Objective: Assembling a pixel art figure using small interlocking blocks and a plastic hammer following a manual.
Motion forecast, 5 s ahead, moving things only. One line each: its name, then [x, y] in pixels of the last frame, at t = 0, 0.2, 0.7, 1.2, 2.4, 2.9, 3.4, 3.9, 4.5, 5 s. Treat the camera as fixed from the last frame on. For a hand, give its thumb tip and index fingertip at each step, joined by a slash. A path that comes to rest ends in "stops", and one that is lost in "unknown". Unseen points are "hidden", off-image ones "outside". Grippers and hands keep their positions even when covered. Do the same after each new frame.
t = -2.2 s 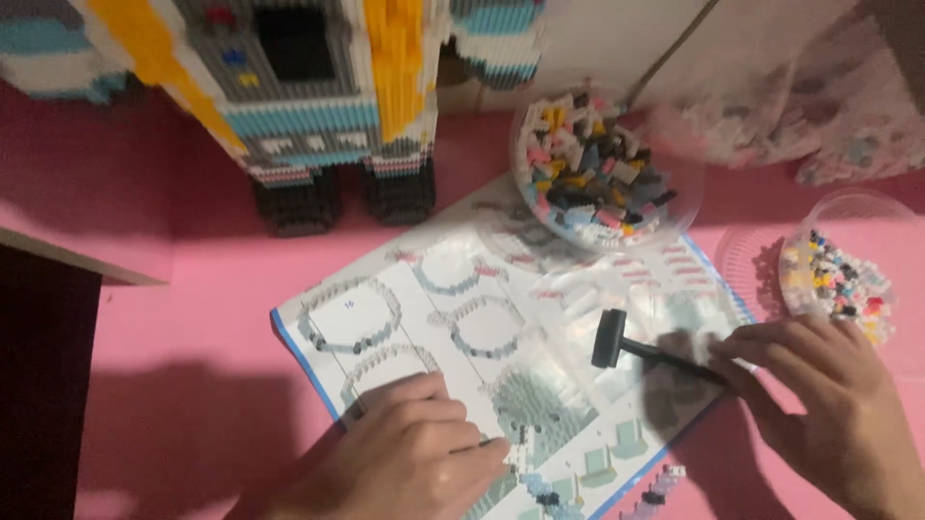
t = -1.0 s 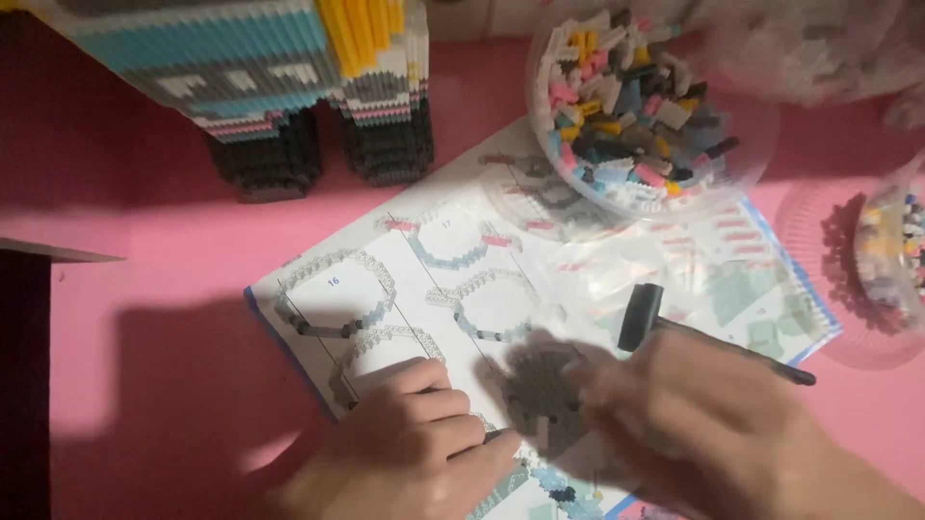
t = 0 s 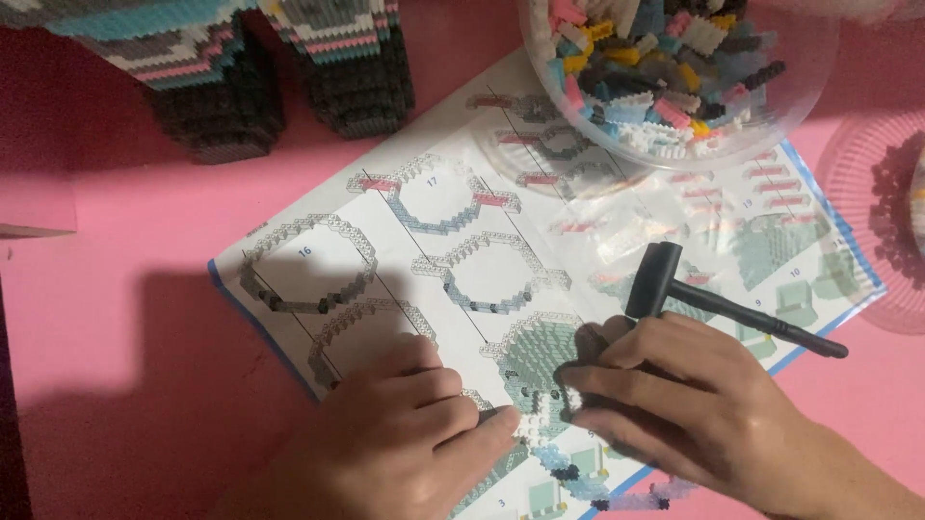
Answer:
black plastic hammer: [723, 308] [723, 308] [723, 308] [723, 308] [723, 308] [763, 383] [681, 424] [636, 425] [780, 341] [773, 318]
curved white, blue and purple block assembly: [567, 472] [563, 467] [559, 465] [555, 465] [552, 472] [551, 486] [554, 493] [554, 490] [556, 490] [574, 488]
small white block: [569, 397] [560, 400] [550, 388] [549, 388] [549, 384] hidden hidden hidden hidden hidden
left hand: [511, 412]/[520, 415] [504, 418]/[519, 410] [506, 407]/[513, 406] [507, 407]/[501, 409] [499, 407]/[461, 441] [492, 420]/[444, 462] [502, 420]/[437, 464] [507, 429]/[452, 459] [504, 424]/[446, 459] [516, 484]/[518, 408]
right hand: [579, 426]/[565, 375] [564, 437]/[561, 376] [548, 416]/[553, 368] [552, 413]/[551, 370] [626, 384]/[598, 334] [863, 452]/[824, 441] [736, 477]/[713, 439] [701, 477]/[696, 441] [845, 404]/[845, 387] [803, 364]/[817, 352]

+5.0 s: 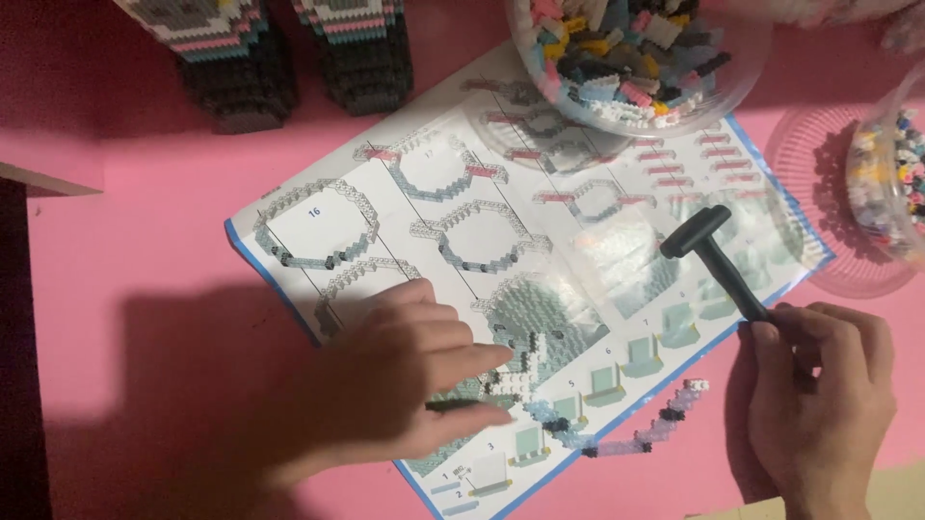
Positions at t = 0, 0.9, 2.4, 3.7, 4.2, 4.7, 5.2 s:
curved white, blue and purple block assembly: [558, 426] [529, 412] [531, 420] [512, 415] [511, 407] [506, 408] [499, 384]
left hand: [506, 425]/[508, 359] [493, 368]/[497, 346] [488, 445]/[470, 217] [481, 375]/[473, 348] [481, 366]/[473, 341] [477, 372]/[449, 346] [471, 335]/[452, 322]
right hand: [763, 330]/[775, 318] [764, 322]/[775, 310] [744, 346]/[762, 330] outside [907, 157]/[908, 170] [721, 389]/[699, 326] [541, 338]/[544, 316]

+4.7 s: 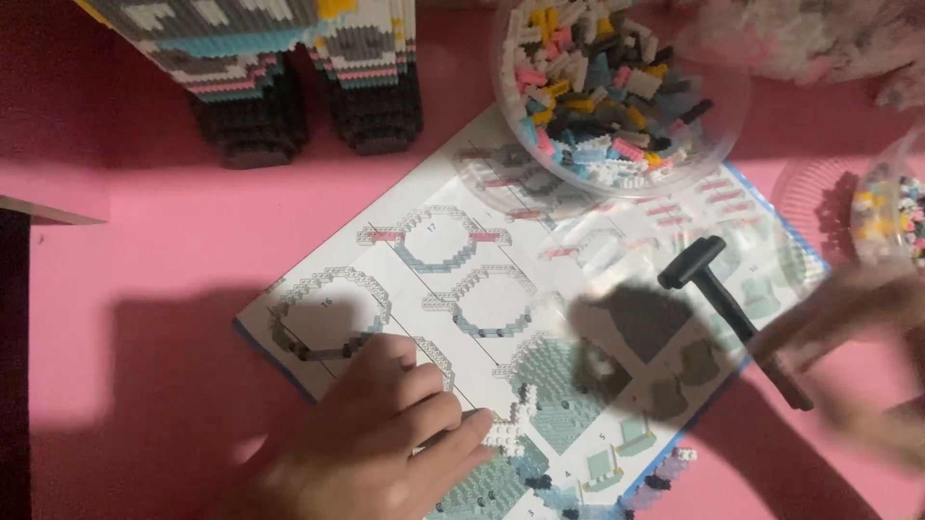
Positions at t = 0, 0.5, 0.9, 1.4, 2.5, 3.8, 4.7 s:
black plastic hammer: [730, 313] [730, 313] [730, 313] [730, 313] [730, 313] [761, 326] [694, 460]
tiny white block: hidden [568, 390] [558, 393] [552, 391] [529, 386] [530, 390] hidden
left hand: [503, 444]/[473, 422] [496, 420]/[476, 408] [502, 412]/[480, 400] [500, 404]/[484, 414] [490, 401]/[476, 413] [493, 419]/[464, 434] [484, 441]/[479, 425]
right hand: [753, 449]/[722, 387] [565, 409]/[564, 385] [541, 419]/[561, 389] [560, 409]/[559, 389] [536, 399]/[544, 382] [834, 410]/[837, 391] [706, 423]/[711, 459]

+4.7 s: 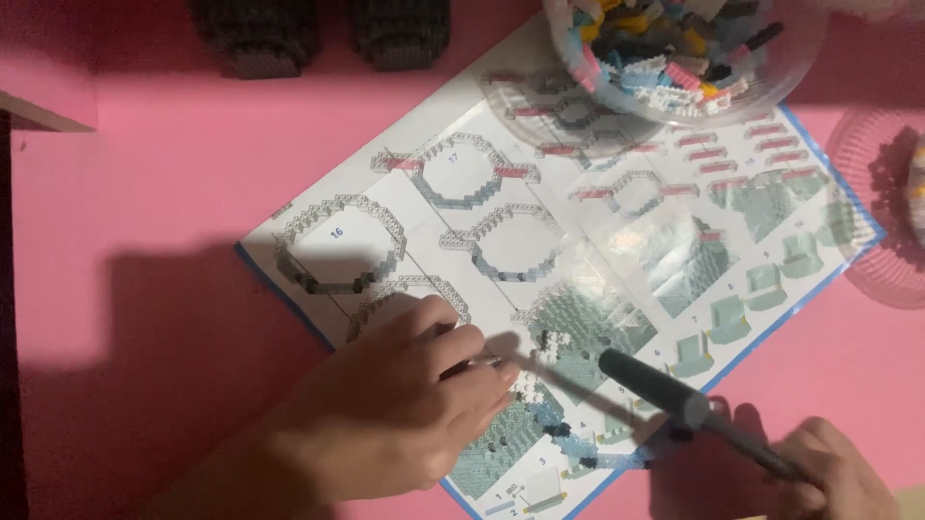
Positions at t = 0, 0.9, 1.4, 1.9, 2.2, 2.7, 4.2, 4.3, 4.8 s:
black plastic hammer: [715, 423] [834, 286] [800, 276] stops
left hand: [508, 393]/[502, 377] [505, 373]/[509, 373] [542, 398]/[517, 319] [540, 406]/[527, 322] [532, 386]/[517, 330] [541, 411]/[527, 317] [543, 434]/[539, 298] [545, 429]/[540, 298] [554, 438]/[546, 301]
right hand: [731, 386]/[734, 422] [833, 344]/[846, 390] [842, 344]/[842, 332] [837, 337]/[836, 346] [854, 336]/[831, 337] [851, 346]/[829, 345] [821, 364]/[814, 337] [845, 339]/[829, 339] [843, 342]/[835, 335]

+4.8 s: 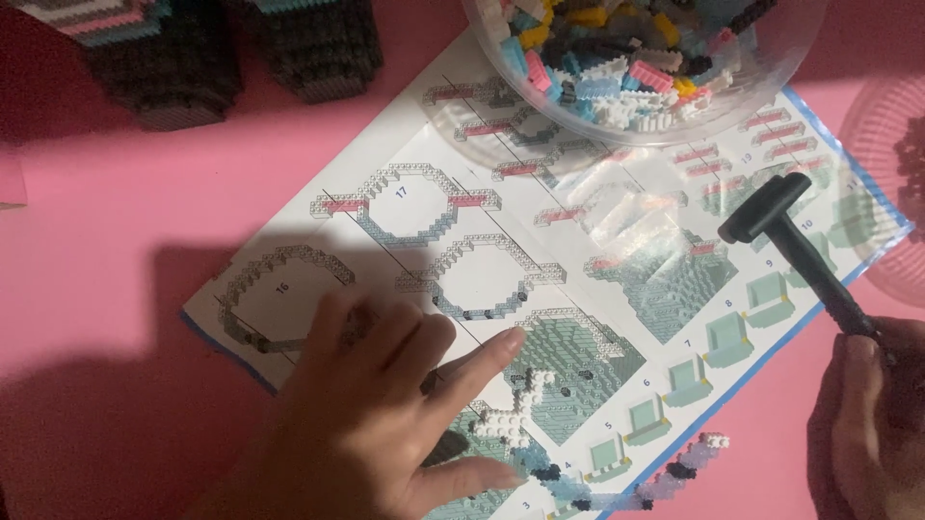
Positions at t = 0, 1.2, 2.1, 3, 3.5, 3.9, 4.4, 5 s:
left hand: [524, 482]/[510, 332] [525, 410]/[512, 344] [550, 474]/[551, 384] [551, 452]/[538, 383] [549, 454]/[532, 383] [547, 451]/[528, 384] [549, 452]/[532, 385] [541, 448]/[548, 357]
right hand: [868, 341]/[860, 332] [626, 81]/[634, 58] [602, 376]/[599, 347] [574, 372]/[567, 345] [571, 371]/[567, 346] [567, 367]/[570, 345] [569, 367]/[569, 348] [561, 366]/[573, 349]

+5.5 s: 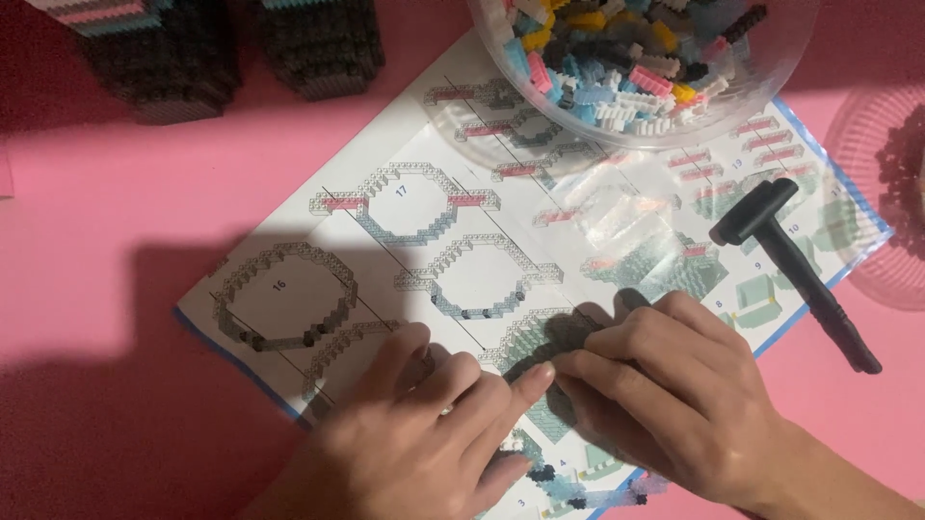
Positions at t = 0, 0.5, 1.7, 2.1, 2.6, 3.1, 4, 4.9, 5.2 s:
black plastic hammer: [799, 270] [799, 270] [799, 270] [799, 270] [800, 292] [686, 453] [686, 431] [837, 244] [820, 253]
left hand: [538, 444]/[544, 360] [540, 445]/[543, 356] [536, 444]/[532, 363] [535, 457]/[521, 385] [524, 455]/[520, 392] [525, 451]/[507, 401] [519, 453]/[516, 396] [512, 475]/[471, 401] [506, 437]/[473, 400]
right hand: [557, 374]/[571, 358] [553, 375]/[569, 357] [550, 382]/[552, 354] [587, 409]/[590, 337] [872, 385]/[839, 380] [787, 510]/[745, 515] [737, 460]/[740, 485] [862, 330]/[848, 358] [763, 401]/[743, 429]

